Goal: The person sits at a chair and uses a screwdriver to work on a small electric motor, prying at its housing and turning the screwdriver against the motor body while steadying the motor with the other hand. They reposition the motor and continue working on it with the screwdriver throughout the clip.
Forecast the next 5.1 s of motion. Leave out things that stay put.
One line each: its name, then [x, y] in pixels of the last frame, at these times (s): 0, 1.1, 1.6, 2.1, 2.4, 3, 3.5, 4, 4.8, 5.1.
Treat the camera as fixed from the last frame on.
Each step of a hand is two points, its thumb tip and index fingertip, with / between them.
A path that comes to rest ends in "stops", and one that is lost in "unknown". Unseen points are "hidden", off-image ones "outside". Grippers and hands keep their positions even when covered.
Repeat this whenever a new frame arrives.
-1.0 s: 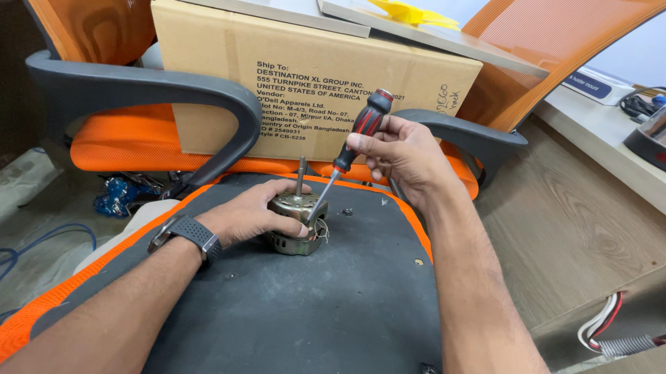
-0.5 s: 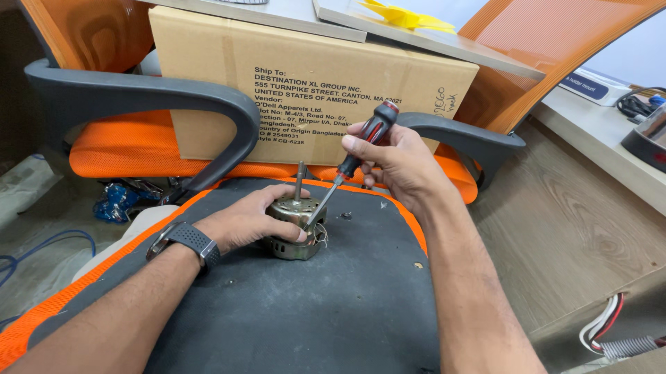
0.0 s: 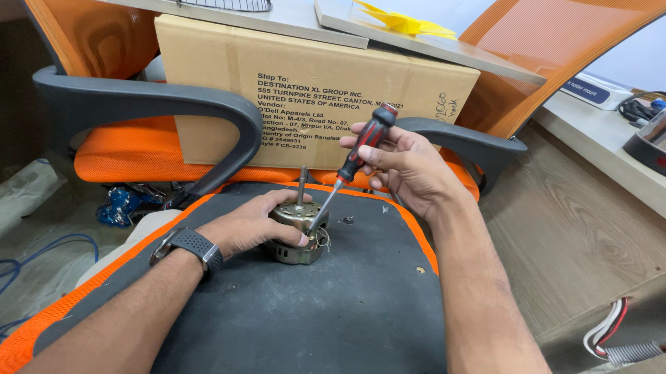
right hand: [363, 152]/[358, 135] [354, 149]/[360, 141] [356, 153]/[356, 140] [362, 151]/[355, 136] [349, 148]/[346, 131] [352, 144]/[356, 129] [353, 147]/[352, 134] [356, 153]/[352, 132] [354, 142]/[362, 133] [351, 145]/[356, 133]

